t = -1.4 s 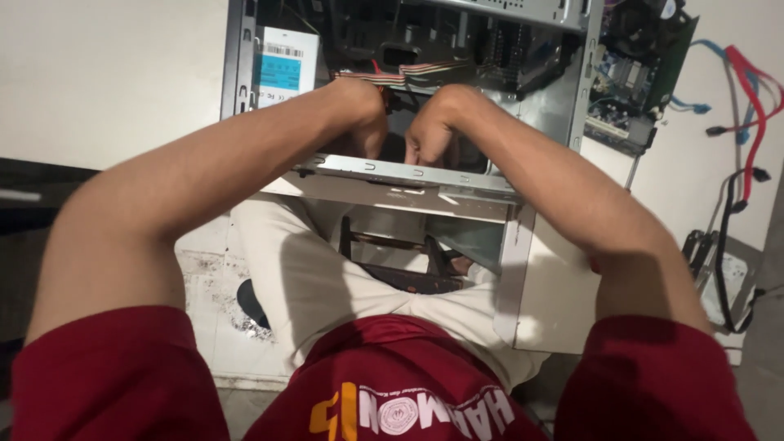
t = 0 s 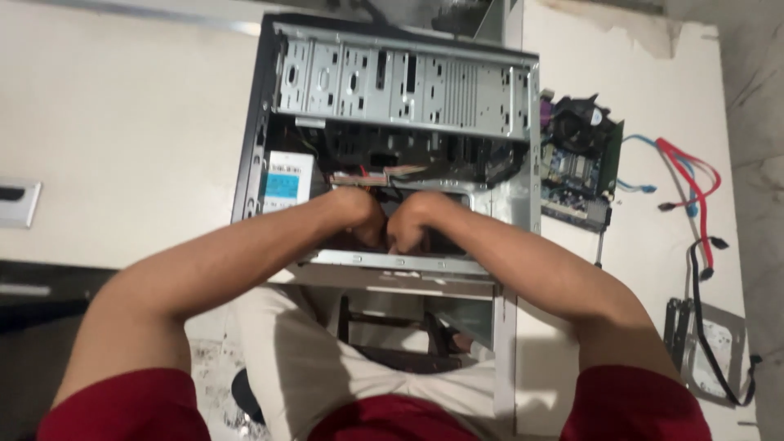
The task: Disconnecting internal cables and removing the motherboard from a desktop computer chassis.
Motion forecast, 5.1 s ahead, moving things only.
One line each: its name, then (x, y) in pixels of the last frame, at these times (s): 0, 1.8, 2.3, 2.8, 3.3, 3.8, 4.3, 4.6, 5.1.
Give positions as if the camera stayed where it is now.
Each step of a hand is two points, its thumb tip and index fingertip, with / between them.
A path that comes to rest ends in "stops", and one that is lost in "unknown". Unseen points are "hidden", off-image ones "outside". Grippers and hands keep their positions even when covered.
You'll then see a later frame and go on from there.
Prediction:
red-handled screwdriver: (599, 255) (599, 255) (599, 255) (599, 255) (583, 283) (606, 285) (635, 252) (645, 211) (629, 253)
bundle of multicolored power cables: (382, 179) (403, 164) (409, 168) (412, 162) (404, 153) (403, 153) (411, 170) (414, 173) (408, 158)
left hand: (372, 247)/(363, 228) (414, 174)/(401, 174) (389, 186)/(392, 168) (400, 187)/(399, 169) (389, 165)/(401, 154) (384, 169)/(402, 157) (388, 185)/(391, 190) (373, 191)/(392, 187) (397, 157)/(396, 165)
right hand: (396, 257)/(406, 255) (753, 263)/(754, 235) (758, 228)/(773, 211) (613, 249)/(602, 259) (571, 261)/(583, 262) (592, 290)/(598, 278) (622, 251)/(620, 243) (605, 187)/(613, 202) (593, 180)/(598, 192)

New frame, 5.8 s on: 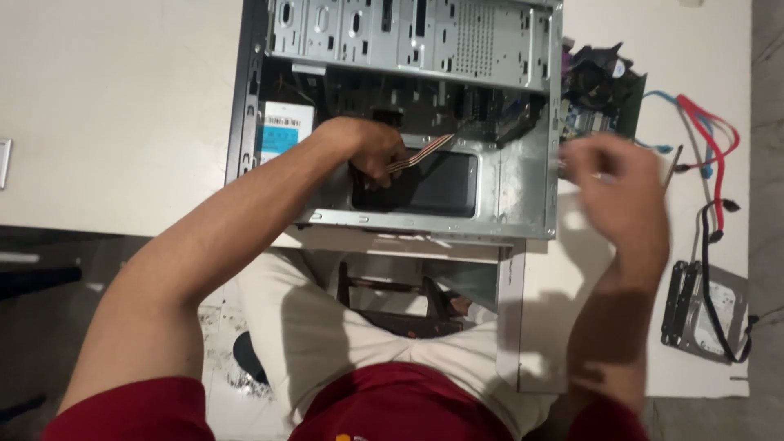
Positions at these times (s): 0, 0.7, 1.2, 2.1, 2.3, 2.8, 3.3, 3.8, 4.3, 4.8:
bundle of multicolored power cables: (410, 159) (419, 136) (409, 96) (380, 107) (377, 109) (381, 96) (380, 99) (374, 101) (372, 99) (377, 108)
left hand: (378, 185)/(390, 177) (384, 170)/(391, 163) (381, 112)/(382, 104) (352, 125)/(357, 120) (352, 134)/(354, 127) (361, 119)/(360, 109) (356, 141)/(352, 137) (349, 152)/(353, 141) (358, 131)/(349, 131) (353, 136)/(349, 125)
right hand: (578, 155)/(564, 148) (460, 134)/(456, 132) (468, 113)/(473, 113) (368, 154)/(389, 162) (387, 149)/(377, 146) (374, 138)/(378, 126) (391, 113)/(404, 115) (387, 118)/(400, 115) (378, 121)/(389, 123) (373, 146)/(379, 139)

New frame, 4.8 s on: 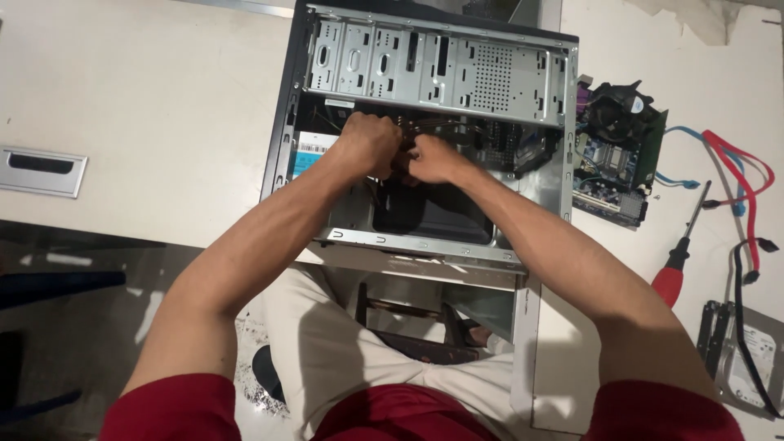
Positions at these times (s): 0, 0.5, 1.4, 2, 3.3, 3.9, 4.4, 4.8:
motherboard with black CPU fan: (615, 153) (615, 153) (615, 153) (615, 153) (615, 153) (614, 154) (642, 143) (649, 135)
bundle of multicolored power cables: (404, 140) (402, 137) (400, 134) (401, 135) (418, 127) stops
left hand: (381, 165)/(377, 154) (391, 171)/(379, 158) (387, 157)/(375, 152) (385, 149)/(373, 151) (397, 171)/(391, 170) (409, 170)/(402, 164) stops
right hand: (399, 174)/(405, 168) (413, 140)/(414, 157) (396, 143)/(413, 159) (395, 148)/(408, 158) (615, 167)/(601, 194) (624, 197)/(624, 216) (713, 189)/(685, 187) (708, 175)/(685, 161)

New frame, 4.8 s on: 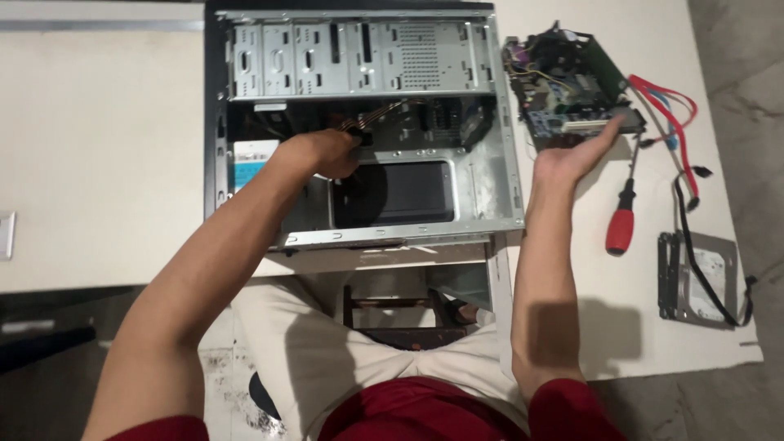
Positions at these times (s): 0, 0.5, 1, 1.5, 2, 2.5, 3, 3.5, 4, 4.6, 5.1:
motherboard with black CPU fan: (571, 88) (582, 94) (621, 106) (575, 111) (505, 125) (500, 126) (490, 124) (493, 125) (494, 124) (488, 128) (462, 130)
bundle of multicolored power cables: (359, 124) (338, 124) (339, 130) (340, 131) (332, 147) (306, 140) (312, 127) (311, 130) (323, 134) (282, 188) (282, 188)
left hand: (355, 165)/(354, 153) (332, 169)/(336, 167) (343, 155)/(342, 149) (352, 158)/(353, 153) (343, 194)/(360, 171) (344, 180)/(344, 181) (345, 175)/(346, 169) (355, 169)/(357, 173) (352, 160)/(347, 155) (385, 119)/(376, 143) (378, 84)/(398, 100)
right hand: (626, 114)/(607, 107) (621, 123)/(619, 109) (682, 165)/(662, 140) (648, 146)/(625, 118) (581, 138)/(561, 124) (573, 144)/(559, 128) (566, 140)/(544, 123) (574, 145)/(554, 126) (571, 144)/(553, 123) (566, 145)/(550, 122) (546, 133)/(528, 103)

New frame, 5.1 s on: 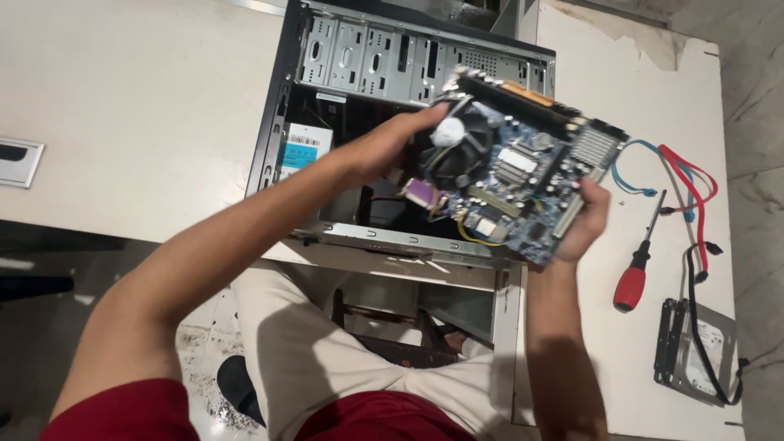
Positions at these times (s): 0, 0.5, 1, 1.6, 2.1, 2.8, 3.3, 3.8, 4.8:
motherboard with black CPU fan: (510, 162) (450, 115) (448, 106) (459, 107) (465, 97) (475, 99) (412, 90) (413, 139) (422, 151)
left hand: (452, 104)/(456, 121) (372, 49)/(397, 90) (370, 48)/(399, 76) (345, 100)/(376, 109) (368, 151)/(352, 133) (369, 132)/(390, 120) (317, 93)/(342, 81) (349, 107)/(367, 111) (364, 121)/(369, 136)
right hand: (591, 181)/(576, 149) (573, 108)/(533, 108) (557, 109)/(517, 89) (549, 213)/(517, 214) (542, 213)/(518, 188) (542, 178)/(498, 135) (566, 156)/(588, 106) (416, 124)/(428, 56) (439, 105)/(443, 96)

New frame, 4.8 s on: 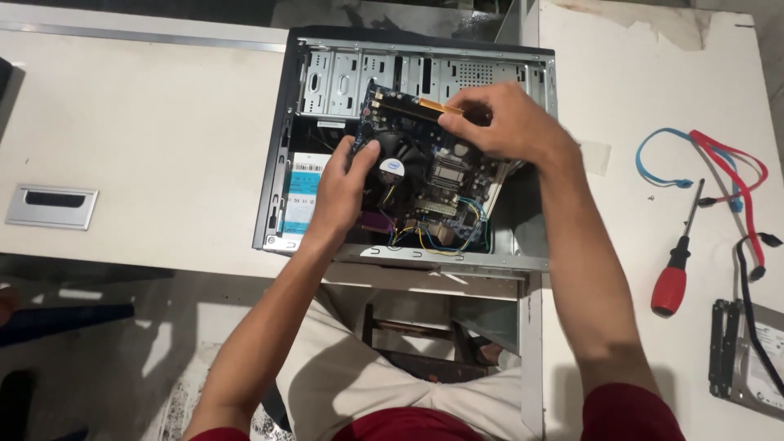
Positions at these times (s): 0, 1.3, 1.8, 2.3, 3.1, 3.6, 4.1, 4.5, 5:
motherboard with black CPU fan: (431, 169) (431, 172) (422, 161) (342, 141) (329, 176) (324, 201) (336, 189) (345, 168) (422, 157)
left hand: (372, 147)/(379, 160) (380, 150)/(383, 158) (333, 136)/(365, 137) (227, 137)/(272, 131) (237, 151)/(268, 154) (232, 162)/(265, 173) (246, 152)/(279, 166) (249, 137)/(278, 141) (346, 128)/(372, 133)
right hand: (445, 124)/(450, 115) (422, 118)/(450, 125) (562, 149)/(565, 136) (428, 210)/(420, 205) (402, 189)/(392, 177) (383, 169)/(382, 168) (412, 173)/(424, 178) (460, 153)/(440, 165) (491, 165)/(480, 150)

